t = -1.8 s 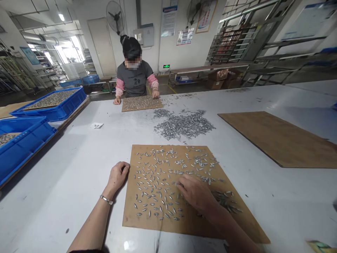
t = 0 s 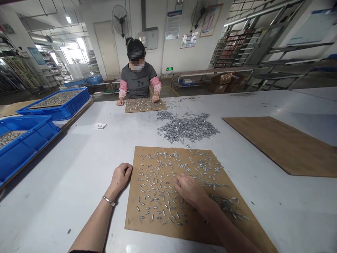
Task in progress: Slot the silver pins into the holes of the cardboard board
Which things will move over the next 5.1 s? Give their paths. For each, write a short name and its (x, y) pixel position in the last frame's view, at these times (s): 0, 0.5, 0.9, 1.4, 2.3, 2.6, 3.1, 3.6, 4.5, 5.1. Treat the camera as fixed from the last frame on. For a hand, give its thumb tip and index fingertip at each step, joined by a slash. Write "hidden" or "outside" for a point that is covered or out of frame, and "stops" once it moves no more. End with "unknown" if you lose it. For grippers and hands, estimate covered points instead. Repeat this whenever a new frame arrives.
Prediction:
silver pin: (175, 182) (185, 179) (181, 179) (169, 176) (175, 177) (177, 177) hidden hidden hidden hidden
right hand: (179, 180)/(179, 186) (189, 181)/(189, 187) (186, 180)/(184, 183) (175, 179)/(172, 182) unknown

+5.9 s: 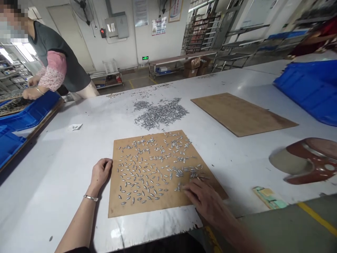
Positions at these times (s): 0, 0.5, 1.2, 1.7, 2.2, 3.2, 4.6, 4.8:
right hand: (187, 187)/(185, 192) (178, 187)/(176, 192) (170, 183)/(168, 188) (169, 188)/(168, 195) unknown

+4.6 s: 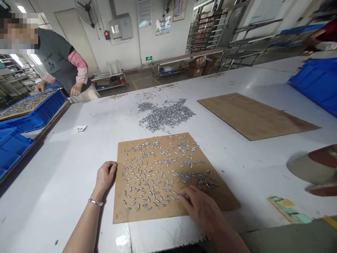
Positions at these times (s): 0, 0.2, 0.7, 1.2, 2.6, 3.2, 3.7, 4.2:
left hand: (116, 164)/(117, 166) (116, 164)/(117, 166) (115, 164)/(117, 166) (115, 164)/(117, 166) (172, 170)/(176, 172) (173, 170)/(175, 173) stops
right hand: (183, 193)/(183, 199) (184, 178)/(182, 184) (184, 188)/(183, 197) (183, 184)/(182, 191) (195, 176)/(187, 179) (188, 175)/(183, 179) (184, 180)/(182, 186) (184, 182)/(181, 187)

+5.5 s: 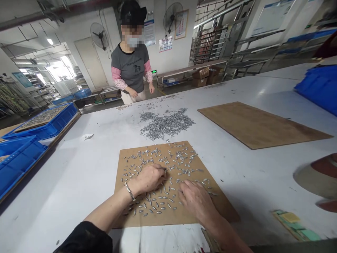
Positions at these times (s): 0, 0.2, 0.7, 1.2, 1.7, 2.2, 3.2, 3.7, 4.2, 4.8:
silver pin: hidden hidden hidden hidden hidden (190, 195) (185, 205) (190, 201) (188, 202) hidden
left hand: (163, 178)/(164, 181) (172, 186)/(170, 188) (173, 188)/(171, 189) (164, 176)/(164, 180) (153, 179)/(155, 185) (152, 186)/(154, 191) (173, 200)/(174, 203) (162, 185)/(166, 191) (148, 186)/(149, 193) (143, 192)/(145, 199)
right hand: (183, 189)/(181, 194) (185, 191)/(183, 200) (194, 193)/(191, 198) (186, 187)/(185, 193) (188, 192)/(186, 197) (191, 196)/(189, 200) (188, 203)/(187, 211) (195, 201)/(191, 203) (193, 203)/(192, 209) (189, 207)/(185, 212)

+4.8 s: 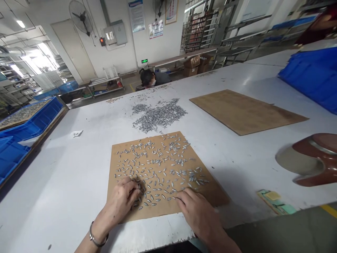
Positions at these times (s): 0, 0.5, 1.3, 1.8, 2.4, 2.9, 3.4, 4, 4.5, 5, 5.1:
left hand: (136, 188)/(139, 194) (139, 195)/(142, 200) (135, 188)/(138, 196) (164, 177)/(165, 182) (171, 177)/(171, 178) (175, 181)/(175, 184) (173, 180)/(174, 184) (170, 187)/(171, 192) (171, 193)/(172, 198) (160, 179)/(162, 185) (155, 177)/(157, 184)
right hand: (182, 196)/(178, 201) (187, 187)/(184, 192) (191, 187)/(189, 192) (188, 181)/(187, 188) (192, 187)/(189, 192) (195, 190)/(194, 198) (189, 190)/(186, 196) (190, 187)/(189, 193) (185, 181)/(184, 187) (183, 179)/(182, 184) (183, 180)/(182, 184)

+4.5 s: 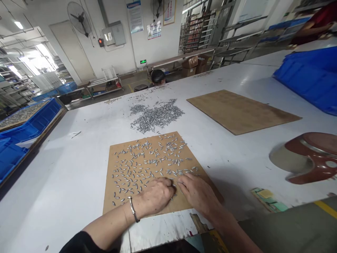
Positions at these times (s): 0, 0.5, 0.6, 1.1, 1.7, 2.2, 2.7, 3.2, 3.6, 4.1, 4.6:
silver pin: hidden (159, 174) (155, 174) (152, 177) (155, 178) (161, 178) (164, 175) hidden hidden hidden hidden
left hand: (168, 193)/(169, 197) (157, 178)/(159, 184) (152, 177)/(154, 183) (149, 180)/(151, 186) (151, 181)/(154, 186) (158, 181)/(161, 185) (163, 178)/(163, 183) (167, 177)/(167, 181) (177, 176)/(176, 180) (179, 179)/(178, 183) (179, 180)/(179, 183)
right hand: (181, 181)/(181, 186) (180, 179)/(179, 183) (180, 180)/(179, 184) (180, 180)/(179, 185) (187, 185)/(186, 190) (186, 190)/(183, 195) (186, 187)/(184, 194) (192, 184)/(187, 187) (192, 190)/(189, 196) (190, 193)/(186, 198) (188, 192)/(186, 197)

